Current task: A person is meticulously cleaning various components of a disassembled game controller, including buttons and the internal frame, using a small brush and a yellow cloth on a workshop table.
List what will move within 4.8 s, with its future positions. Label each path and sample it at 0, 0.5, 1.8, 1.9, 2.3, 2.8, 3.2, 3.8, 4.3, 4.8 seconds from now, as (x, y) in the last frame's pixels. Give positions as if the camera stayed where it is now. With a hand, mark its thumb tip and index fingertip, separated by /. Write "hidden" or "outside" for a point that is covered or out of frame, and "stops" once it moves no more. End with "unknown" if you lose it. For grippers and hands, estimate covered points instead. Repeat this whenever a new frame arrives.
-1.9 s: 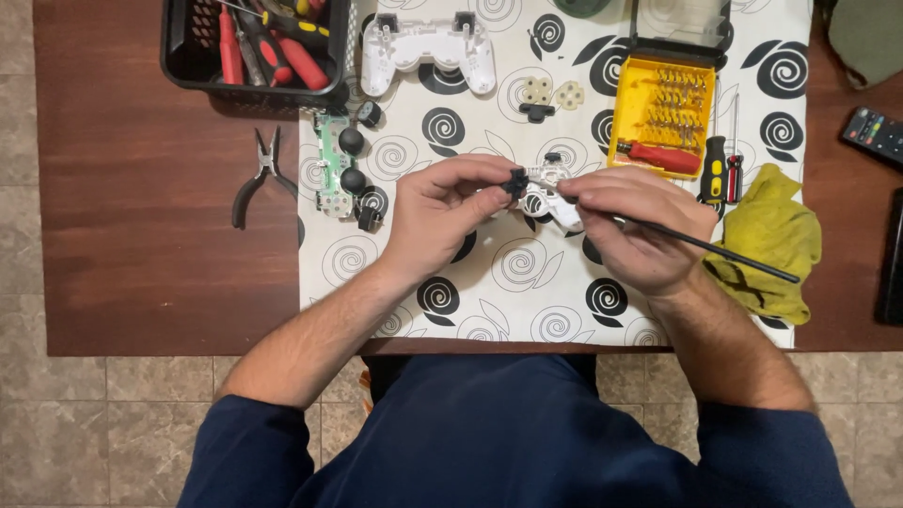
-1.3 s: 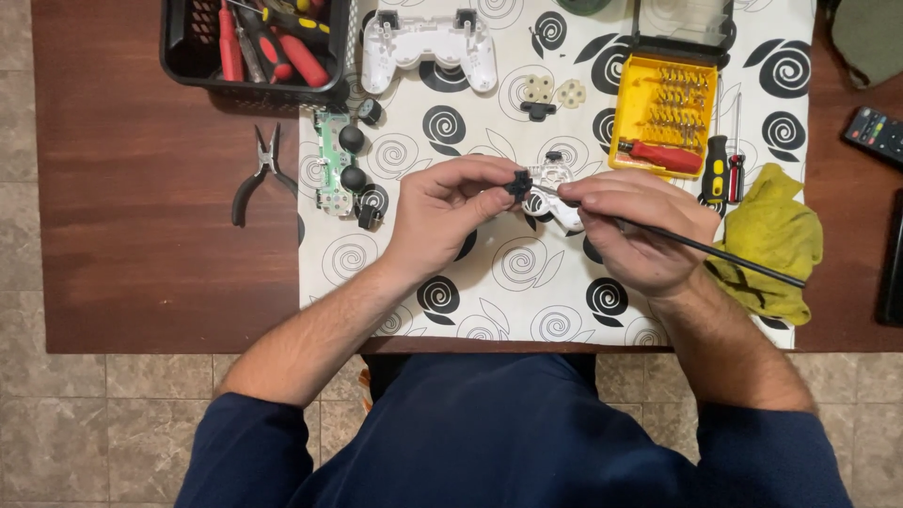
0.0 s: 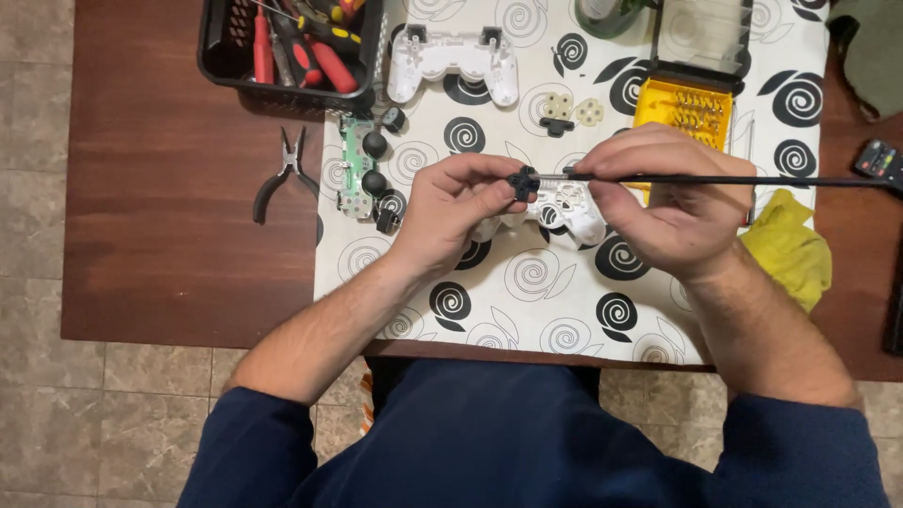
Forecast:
thin black paintbrush: (713, 179) (671, 200) (671, 212) (670, 208) (679, 205) (671, 209) (667, 214) (672, 210) (669, 211) (714, 179)
black cross-shaped D-pad button: (523, 183) (520, 178) (518, 178) (518, 177) (516, 175) (514, 175) (518, 178) (513, 176) (511, 172) (508, 168)
left hand: (511, 191)/(517, 168) (509, 186)/(509, 165) (508, 186)/(509, 168) (508, 186)/(509, 166) (507, 185)/(508, 164) (505, 183)/(506, 163) (508, 187)/(511, 168) (504, 186)/(503, 165) (501, 181)/(500, 161) (500, 176)/(501, 159)
right hand: (590, 174)/(600, 166) (567, 189)/(571, 182) (568, 193)/(572, 189) (570, 192)/(572, 187) (574, 188)/(580, 181) (570, 190)/(576, 183) (571, 192)/(573, 188) (574, 188)/(577, 180) (570, 187)/(573, 183) (600, 179)/(608, 172)

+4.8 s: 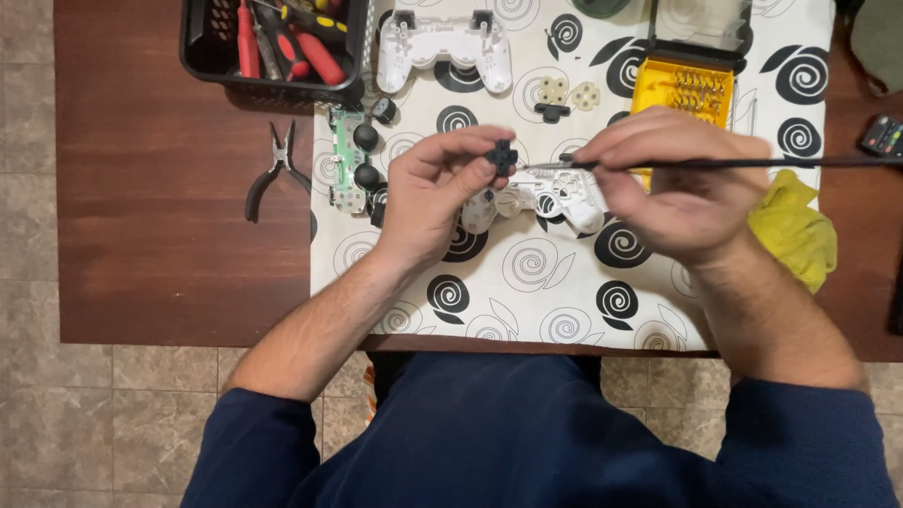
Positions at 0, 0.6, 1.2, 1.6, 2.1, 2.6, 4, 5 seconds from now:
thin black paintbrush: (713, 164) (699, 164) (688, 175) (675, 176) (677, 171) (692, 179) (632, 227) (652, 215)
left hand: (493, 167)/(494, 148) (484, 166)/(486, 138) (503, 179)/(496, 129) (504, 183)/(497, 142) (491, 177)/(489, 145) (490, 176)/(488, 153) stops
right hand: (595, 167)/(603, 159) (578, 180)/(591, 163) (615, 161)/(595, 147) (590, 163)/(574, 156) (588, 159)/(573, 152) (594, 171)/(576, 160) (555, 198)/(545, 186) (559, 192)/(551, 179)

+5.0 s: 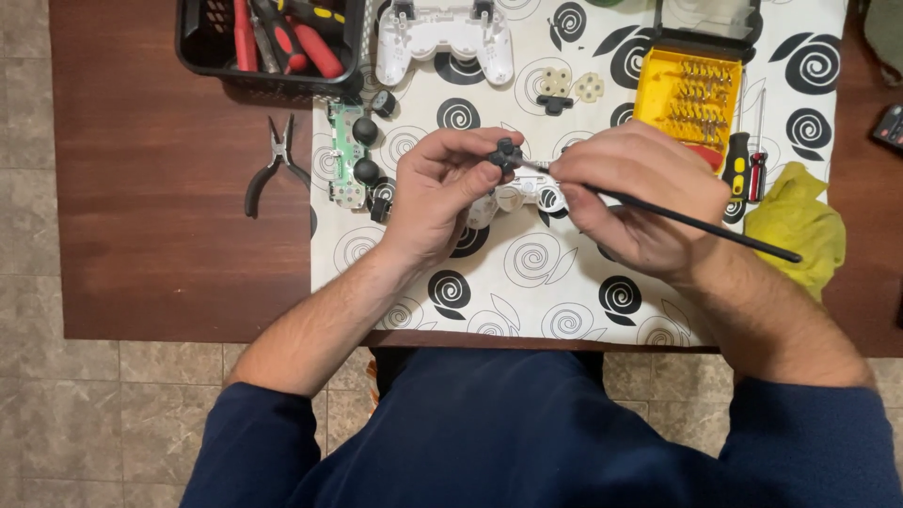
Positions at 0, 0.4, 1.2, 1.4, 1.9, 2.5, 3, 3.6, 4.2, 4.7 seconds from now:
thin black paintbrush: (659, 210) (660, 204) (656, 211) (658, 208) (678, 197) (670, 193) (675, 187) (701, 172) (689, 177) (693, 174)
left hand: (499, 170)/(491, 151) (499, 171)/(491, 152) (511, 181)/(494, 140) (511, 180)/(494, 142) (510, 180)/(493, 144) (511, 182)/(494, 146) (510, 183)/(495, 147) (507, 174)/(509, 153) (499, 166)/(504, 146) (495, 165)/(498, 146)
right hand: (563, 187)/(554, 173) (566, 180)/(559, 165) (563, 190)/(559, 176) (566, 185)/(560, 172) (576, 174)/(567, 165) (576, 171)/(565, 170) (579, 167)/(566, 170) (595, 151)/(584, 154) (579, 165)/(578, 155) (582, 163)/(580, 158)

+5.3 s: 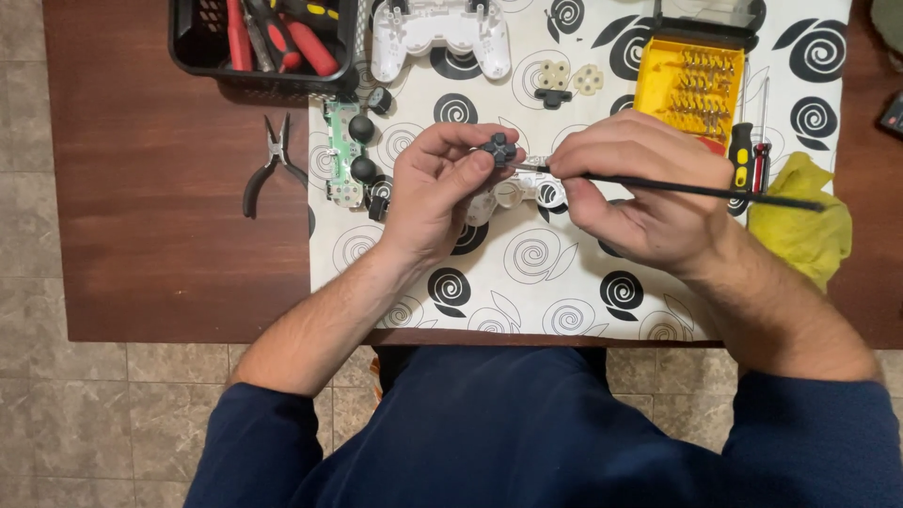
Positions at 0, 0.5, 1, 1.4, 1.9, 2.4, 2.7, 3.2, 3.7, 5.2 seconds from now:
thin black paintbrush: (669, 186) (657, 204) (659, 203) (687, 188) (648, 213) (664, 205) (662, 205) (662, 201) (642, 209) (672, 189)
right hand: (564, 164)/(558, 164) (558, 180)/(551, 176) (559, 182)/(555, 176) (574, 174)/(572, 165) (553, 188)/(550, 181) (561, 186)/(557, 175) (559, 182)/(552, 176) (562, 178)/(555, 178) (550, 189)/(547, 179) (570, 172)/(567, 167)

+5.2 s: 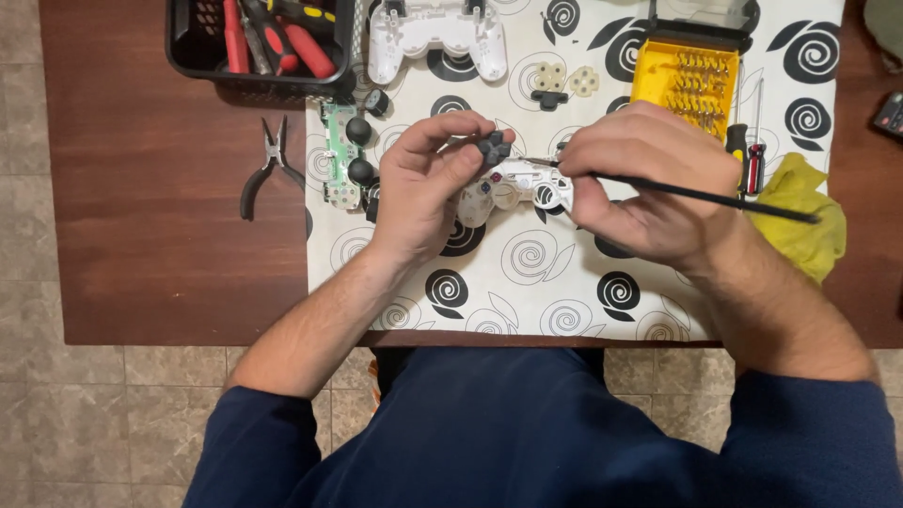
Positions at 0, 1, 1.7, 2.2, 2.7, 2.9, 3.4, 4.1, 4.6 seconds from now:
thin black paintbrush: (667, 189) (658, 112) (652, 261) (620, 286) (607, 279) (559, 257) (550, 239) stops
black cross-shaped D-pad button: (492, 148) (467, 145) (542, 119) (588, 104) (583, 110) stops
left hand: (478, 155)/(474, 130) (463, 135)/(493, 117) (547, 135)/(548, 119) (578, 118)/(601, 98) (579, 107)/(592, 73) (527, 117)/(534, 109) (503, 176)/(497, 155) (497, 164)/(500, 154) (522, 181)/(516, 176)
right hand: (566, 173)/(563, 168) (573, 146)/(580, 157) (587, 258)/(589, 257) (575, 277)/(584, 273) (569, 264)/(574, 259) (546, 265)/(554, 251) (533, 241)/(545, 236) (584, 175)/(588, 149) (573, 177)/(578, 142)

